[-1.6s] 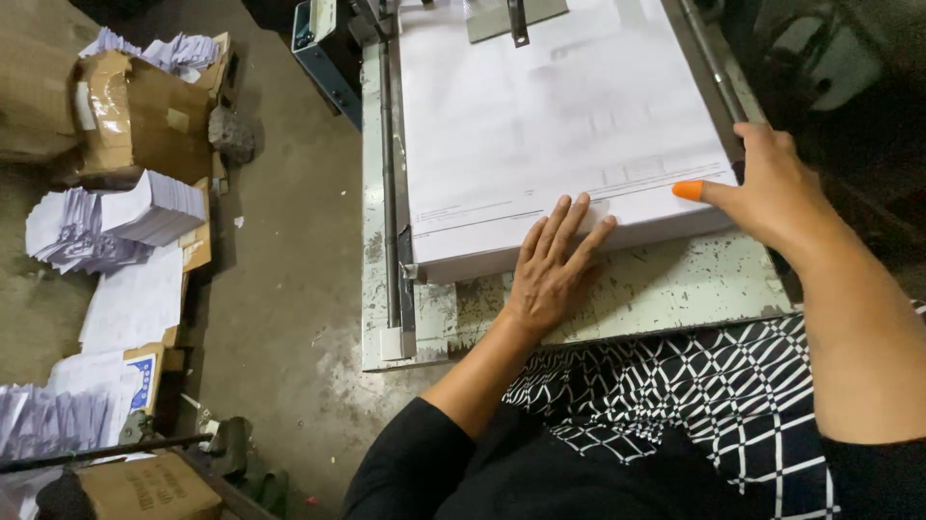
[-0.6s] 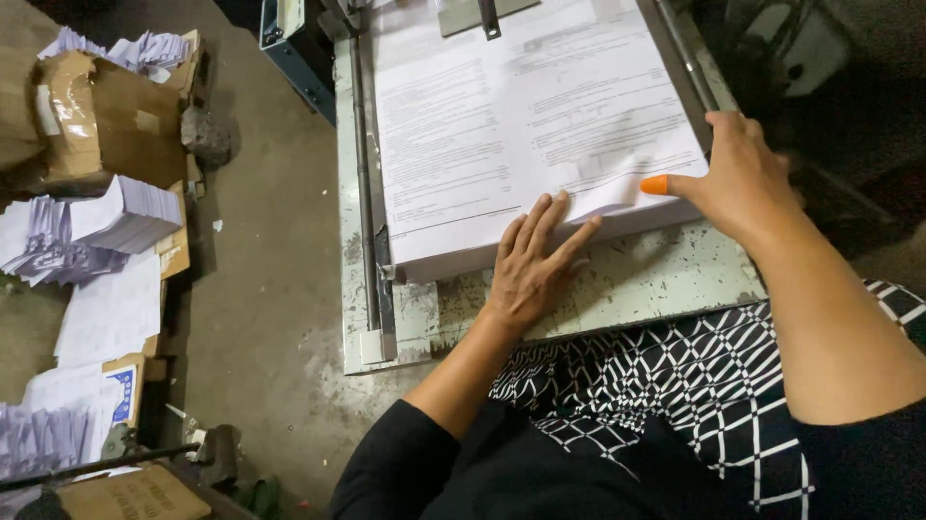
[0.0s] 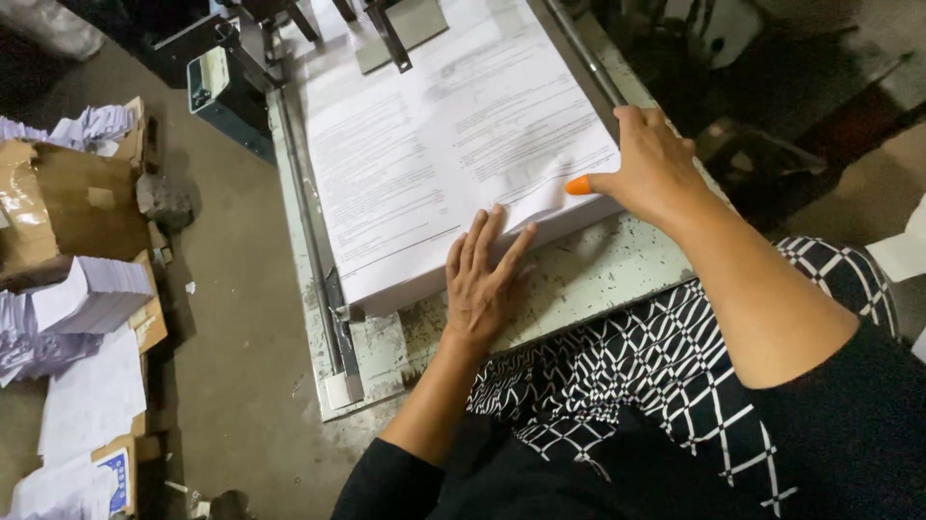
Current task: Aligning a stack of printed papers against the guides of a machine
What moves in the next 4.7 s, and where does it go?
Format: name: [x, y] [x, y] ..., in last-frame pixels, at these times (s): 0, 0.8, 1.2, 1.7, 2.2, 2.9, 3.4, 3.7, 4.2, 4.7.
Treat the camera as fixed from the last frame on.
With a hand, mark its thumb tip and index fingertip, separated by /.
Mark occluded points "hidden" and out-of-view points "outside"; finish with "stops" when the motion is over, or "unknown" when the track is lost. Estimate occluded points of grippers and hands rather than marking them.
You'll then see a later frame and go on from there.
stack of printed paper sheets: [449, 152] [446, 145] [449, 146] [450, 146] [449, 146] [456, 166] [452, 190] [454, 192] [446, 171] [444, 169]
left hand: [532, 264]/[530, 225] [522, 262]/[524, 222] [534, 263]/[529, 225] [525, 264]/[526, 223] [536, 260]/[530, 225] [540, 261]/[532, 225] [518, 238]/[527, 219] [512, 235]/[520, 220] [512, 261]/[520, 230] [529, 266]/[525, 232]

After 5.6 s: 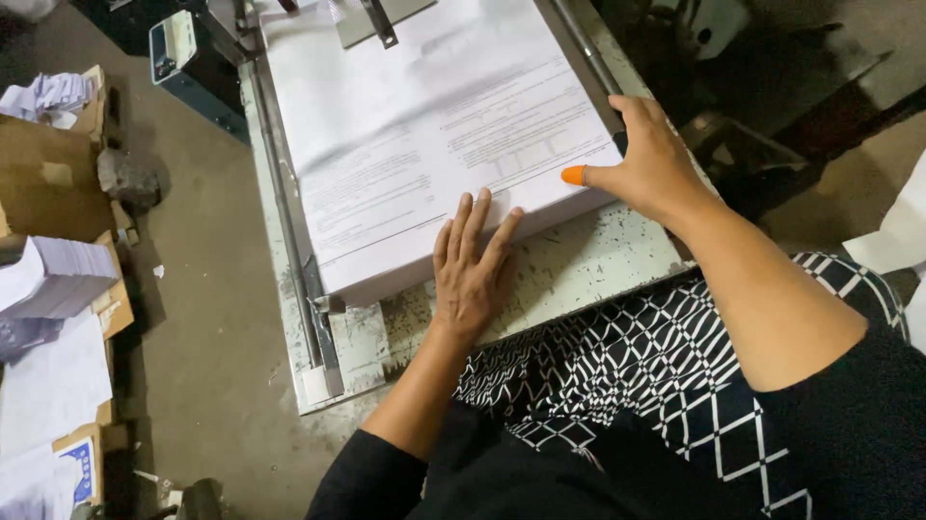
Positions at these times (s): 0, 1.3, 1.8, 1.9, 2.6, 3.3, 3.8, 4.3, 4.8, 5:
stack of printed paper sheets: [427, 134] [437, 202] [437, 131] [438, 136] [434, 126] stops
left hand: [501, 248]/[513, 211] [500, 234]/[524, 215] [518, 237]/[515, 201] [520, 242]/[518, 206] stops
right hand: [568, 176]/[614, 96] [577, 175]/[607, 150] [570, 172]/[611, 85] [563, 173]/[609, 91] [561, 171]/[606, 96] stops

